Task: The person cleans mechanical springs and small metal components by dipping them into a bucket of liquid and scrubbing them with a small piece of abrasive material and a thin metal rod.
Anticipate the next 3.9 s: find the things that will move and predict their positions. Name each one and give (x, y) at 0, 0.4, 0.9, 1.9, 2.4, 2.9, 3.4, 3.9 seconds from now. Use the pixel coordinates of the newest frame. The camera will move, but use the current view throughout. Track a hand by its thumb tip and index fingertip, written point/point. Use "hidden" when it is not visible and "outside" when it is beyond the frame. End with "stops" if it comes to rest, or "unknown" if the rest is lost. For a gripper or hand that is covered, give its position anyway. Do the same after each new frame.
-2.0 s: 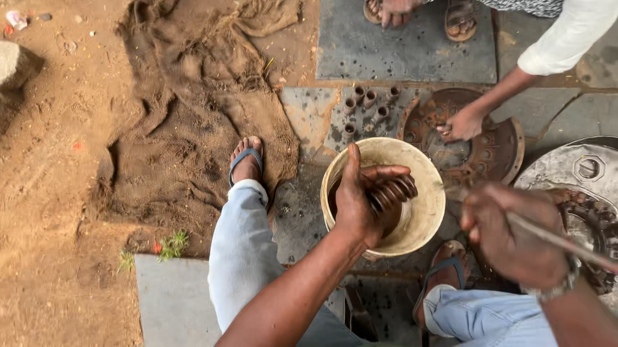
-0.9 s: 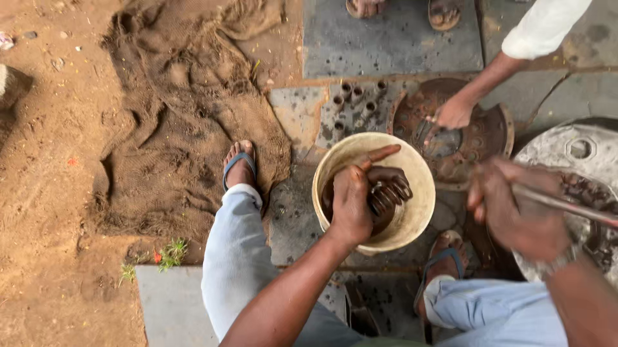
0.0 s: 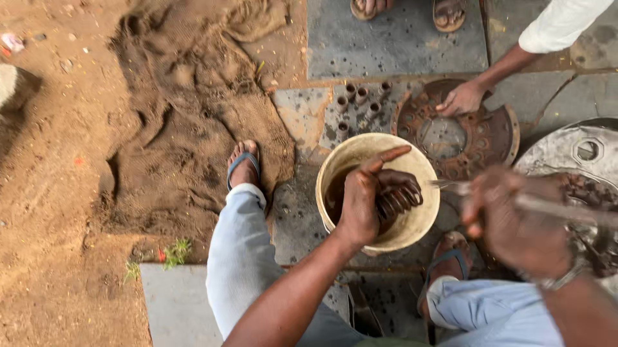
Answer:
large rusty coil spring: (398, 200) (395, 199) (395, 196) (383, 182) (378, 178) (383, 192) (383, 184) (377, 196)
thin metal rod with wire bristle tip: (536, 203) (509, 209) (534, 232) (474, 266) (531, 219) (510, 207) (501, 238) (536, 181)
left hand: (357, 175)/(404, 148) (364, 180)/(400, 151) (355, 169)/(399, 149) (320, 155)/(380, 155) (321, 145)/(389, 152) (338, 153)/(403, 165) (337, 150)/(394, 164) (336, 155)/(391, 170)
right hand: (465, 183)/(455, 203) (450, 190)/(442, 204) (447, 199)/(445, 214) (420, 211)/(415, 217) (465, 186)/(452, 199) (442, 194)/(428, 189) (437, 196)/(432, 198) (459, 169)/(454, 179)

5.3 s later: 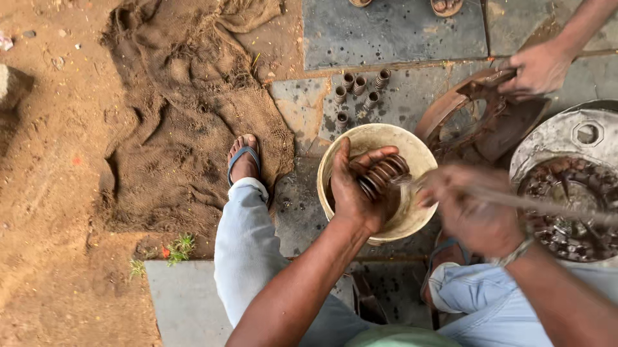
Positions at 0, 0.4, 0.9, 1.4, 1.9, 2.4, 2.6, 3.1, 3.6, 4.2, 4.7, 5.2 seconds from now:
thin metal rod with wire bristle tip: (512, 200) (546, 191) (530, 186) (504, 235) (547, 186) (531, 199) (489, 225) (534, 202) (517, 194) (530, 199) (539, 186) (523, 175)
left hand: (339, 139)/(392, 151) (334, 144)/(389, 155) (340, 142)/(388, 156) (338, 139)/(397, 155) (342, 140)/(397, 155) (339, 142)/(390, 152) (342, 141)/(387, 154) (338, 139)/(395, 153) (357, 142)/(404, 142) (342, 145)/(399, 151) (340, 151)/(396, 149) (344, 157)/(391, 156)
right hand: (447, 178)/(440, 179) (466, 168)/(458, 167) (459, 162)/(453, 171) (444, 174)/(438, 177) (450, 169)/(442, 172) (460, 158)/(453, 167) (442, 170)/(435, 176) (455, 168)/(447, 173) (444, 173)/(435, 177) (445, 165)/(437, 174) (453, 156)/(445, 162) (448, 159)/(446, 164)

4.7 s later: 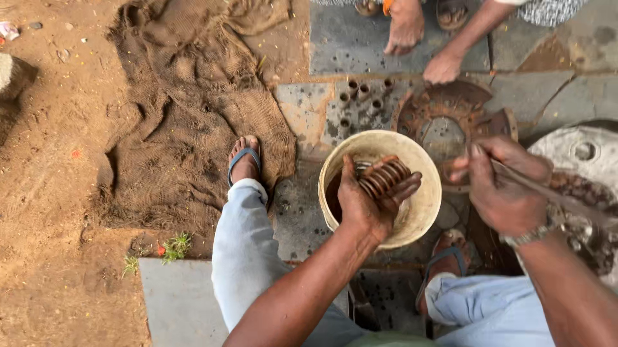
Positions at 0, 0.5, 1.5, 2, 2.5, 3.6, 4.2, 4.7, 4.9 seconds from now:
large rusty coil spring: (384, 178) (388, 173) (387, 168) (412, 183) (400, 175) (437, 191) (400, 184) (400, 176) (390, 180)
thin metal rod with wire bristle tip: (541, 190) (524, 180) (534, 179) (530, 170) (509, 180) (502, 205) (551, 181) (487, 208) (550, 199)
left hand: (342, 156)/(397, 154) (346, 162)/(393, 161) (366, 144)/(394, 152) (422, 169)/(426, 163) (366, 144)/(409, 157) (424, 177)/(416, 182) (372, 149)/(415, 159) (358, 149)/(405, 161) (352, 147)/(403, 159)
right hand: (454, 161)/(446, 166) (449, 164)/(447, 169) (465, 172)/(451, 166) (455, 173)/(448, 162) (442, 181)/(436, 185) (460, 155)/(451, 147) (498, 162)/(479, 165) (449, 184)/(437, 192) (478, 178)/(462, 189)

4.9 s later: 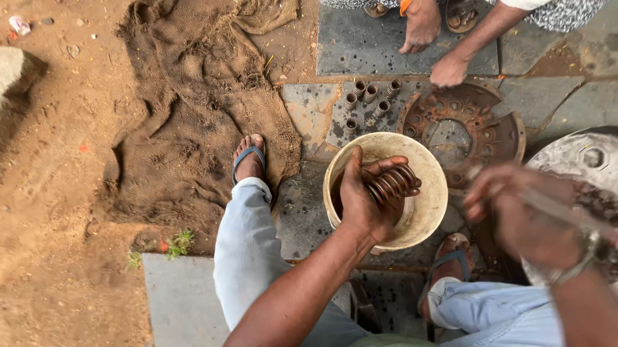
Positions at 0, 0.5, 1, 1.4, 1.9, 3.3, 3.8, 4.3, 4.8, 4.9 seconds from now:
thin metal rod with wire bristle tip: (550, 206) (545, 201) (529, 196) (564, 191) (540, 190) (525, 184) (503, 250) (545, 214) (557, 210) (537, 239)
left hand: (353, 149)/(404, 162) (351, 158)/(396, 165) (355, 155)/(402, 167) (357, 155)/(404, 170) (355, 153)/(407, 171) (344, 148)/(406, 161) (351, 156)/(404, 164) (347, 161)/(394, 167) (353, 161)/(399, 169) (353, 157)/(400, 166)
right hand: (479, 183)/(463, 194) (469, 174)/(457, 185) (469, 179)/(453, 188) (480, 186)/(471, 183) (473, 177)/(463, 190) (465, 175)/(451, 183) (448, 197)/(440, 200) (461, 191)/(448, 196) (481, 180)/(469, 183) (466, 195)/(456, 199)

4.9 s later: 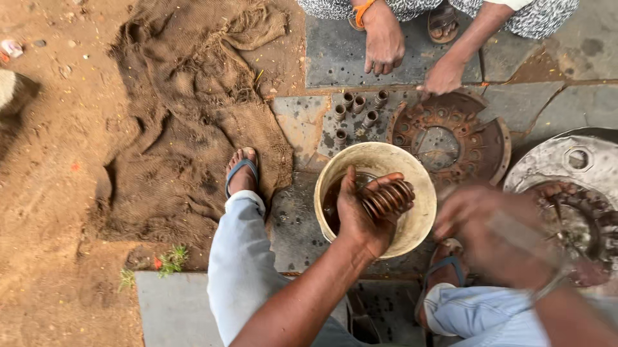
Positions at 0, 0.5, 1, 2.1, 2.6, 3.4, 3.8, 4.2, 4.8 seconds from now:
large rusty coil spring: (388, 199) (378, 198) (383, 189) (379, 190) (381, 176) (383, 189) (390, 185) (385, 197) (378, 193)
thin metal rod with wire bristle tip: (526, 243) (539, 200) (498, 262) (519, 219) (513, 232) (507, 257) (495, 251) (544, 205) (515, 227)
left hand: (345, 167)/(391, 174) (345, 167)/(393, 174) (338, 162)/(397, 170) (343, 166)/(390, 170) (354, 157)/(392, 159) (347, 158)/(397, 164) (342, 160)/(387, 152) (342, 167)/(384, 155) (338, 161)/(389, 165)
right hand: (456, 201)/(446, 205) (467, 181)/(455, 185) (430, 218)/(422, 228) (457, 183)/(449, 186) (437, 200)/(429, 198) (443, 221)/(430, 228) (451, 211)/(439, 216) (476, 176)/(461, 184) (460, 187)/(445, 186)

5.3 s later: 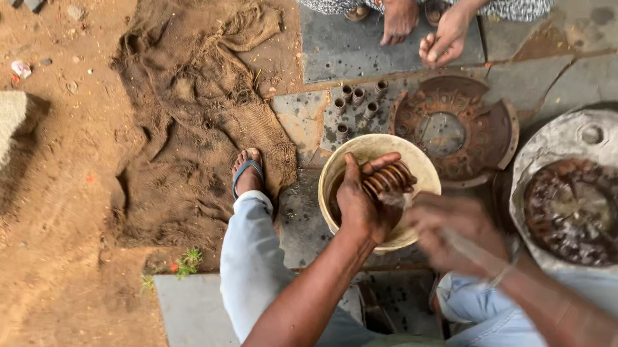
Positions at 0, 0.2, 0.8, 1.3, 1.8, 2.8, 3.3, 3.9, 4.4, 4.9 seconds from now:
large rusty coil spring: (388, 180) (382, 188) (379, 185) (381, 192) (392, 185) (381, 180) (386, 183) (387, 185) (380, 191) (381, 194)
thin metal rod with wire bristle tip: (483, 258) (520, 245) (517, 250) (517, 217) (502, 267) (499, 254) (470, 280) (472, 274) (492, 266) (541, 231)
left hand: (343, 160)/(392, 161) (340, 160)/(389, 161) (341, 165)/(387, 162) (342, 167)/(391, 167) (357, 157)/(411, 163) (351, 166)/(391, 165) (358, 173)/(395, 174) (360, 174)/(391, 173) (357, 175)/(388, 174) (362, 178)/(380, 170)
right hand: (440, 208)/(432, 204) (449, 198)/(443, 196) (450, 194)/(438, 195) (463, 178)/(453, 176) (439, 220)/(430, 222) (437, 199)/(433, 199) (455, 199)/(450, 190) (443, 213)/(436, 220) (437, 205)/(431, 201) (449, 200)/(442, 201)

